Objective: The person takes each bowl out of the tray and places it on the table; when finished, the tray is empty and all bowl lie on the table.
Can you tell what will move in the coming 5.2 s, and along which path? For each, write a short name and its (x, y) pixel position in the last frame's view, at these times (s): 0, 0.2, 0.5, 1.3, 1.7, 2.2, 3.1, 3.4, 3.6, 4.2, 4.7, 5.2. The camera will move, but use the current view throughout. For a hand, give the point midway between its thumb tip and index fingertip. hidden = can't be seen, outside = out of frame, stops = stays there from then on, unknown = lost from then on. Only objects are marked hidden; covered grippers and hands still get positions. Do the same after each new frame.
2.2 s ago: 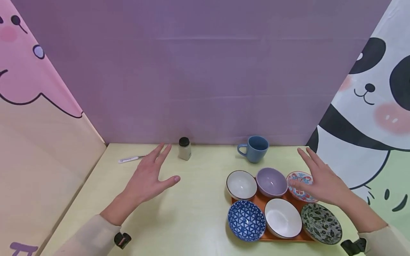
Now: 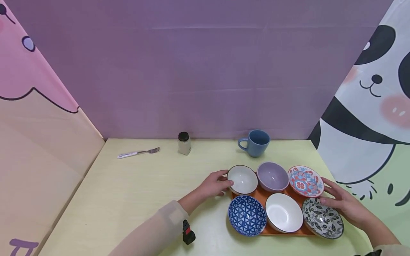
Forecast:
small white bowl with brown rim: (242, 180) (242, 179) (242, 180) (242, 178) (234, 175) (212, 171) (206, 176) stops
purple bowl: (273, 177) (273, 177) (273, 177) (271, 177) (265, 177) (257, 178) (253, 178) stops
red and blue floral bowl: (306, 181) (306, 181) (305, 181) (304, 181) (297, 180) (289, 182) (286, 181) stops
left hand: (224, 175) (225, 174) (224, 174) (223, 170) (214, 168) (194, 167) (187, 173) (186, 173) (186, 171) (194, 151) (226, 152) (235, 164)
right hand: (310, 186) (310, 186) (310, 186) (308, 184) (303, 182) (296, 181) (295, 175) (299, 175) (299, 176) (298, 180) stops

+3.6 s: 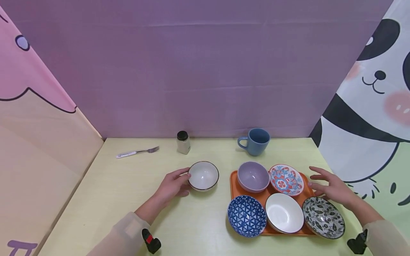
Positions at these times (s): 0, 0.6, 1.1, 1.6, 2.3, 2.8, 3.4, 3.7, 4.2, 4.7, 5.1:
purple bowl: (253, 177) (253, 177) (253, 177) (253, 177) (253, 177) (253, 177) (254, 178) (253, 180) (250, 176) (227, 169) (196, 169)
left hand: (185, 171) (193, 151) (225, 152) (235, 163) (236, 170) (235, 169) (235, 168) (235, 168) (231, 164) (208, 159) (178, 161)

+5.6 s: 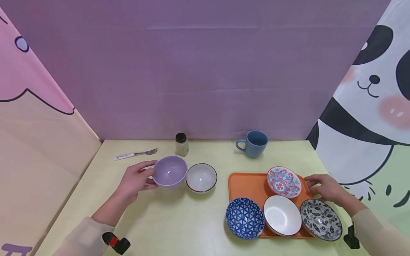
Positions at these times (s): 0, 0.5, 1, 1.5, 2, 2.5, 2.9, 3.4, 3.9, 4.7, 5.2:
purple bowl: (170, 172) (163, 177) (163, 180) (164, 182) (169, 181) stops
left hand: (151, 166) (145, 171) (146, 174) (146, 177) (147, 176) (172, 152) (223, 156) (250, 167) (258, 172) (261, 175) (264, 176)

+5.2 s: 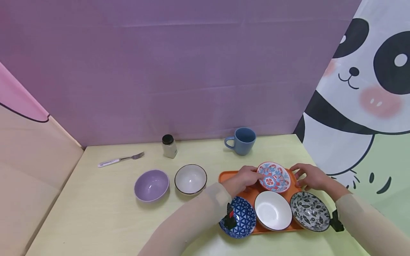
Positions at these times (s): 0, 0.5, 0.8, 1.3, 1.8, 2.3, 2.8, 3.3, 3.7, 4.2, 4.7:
red and blue floral bowl: (274, 177) (274, 177) (274, 177) (272, 175) (267, 172) (259, 167) (240, 164) (213, 163) (190, 168) (163, 176) (135, 178)
left hand: (254, 173) (254, 172) (253, 170) (250, 168) (245, 163) (237, 158) (219, 156) (193, 157) (170, 164) (143, 172) (117, 176)

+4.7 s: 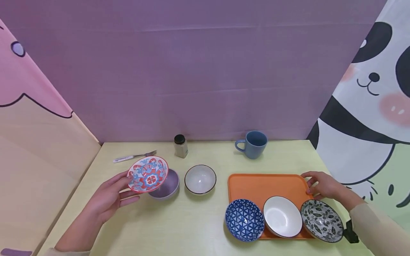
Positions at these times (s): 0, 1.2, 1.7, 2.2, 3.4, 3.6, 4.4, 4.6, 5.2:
red and blue floral bowl: (147, 175) (117, 190) stops
left hand: (131, 172) (100, 191) (100, 195) (100, 195) (147, 181) (166, 188) (212, 209) (217, 210) (224, 211)

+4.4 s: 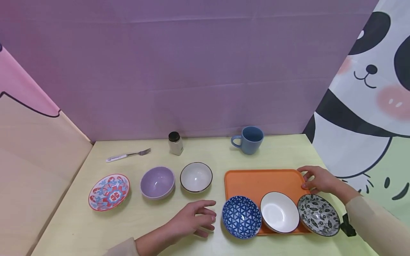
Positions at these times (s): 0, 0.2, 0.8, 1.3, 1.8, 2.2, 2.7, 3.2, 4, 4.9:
blue geometric patterned bowl: (242, 217) (242, 217) (242, 216) (242, 216) (242, 218) (239, 217) (224, 212) (210, 215) (201, 219) (201, 219)
left hand: (208, 208) (214, 209) (221, 209) (222, 210) (221, 209) (218, 208) (203, 204) (190, 208) (181, 212) (181, 212)

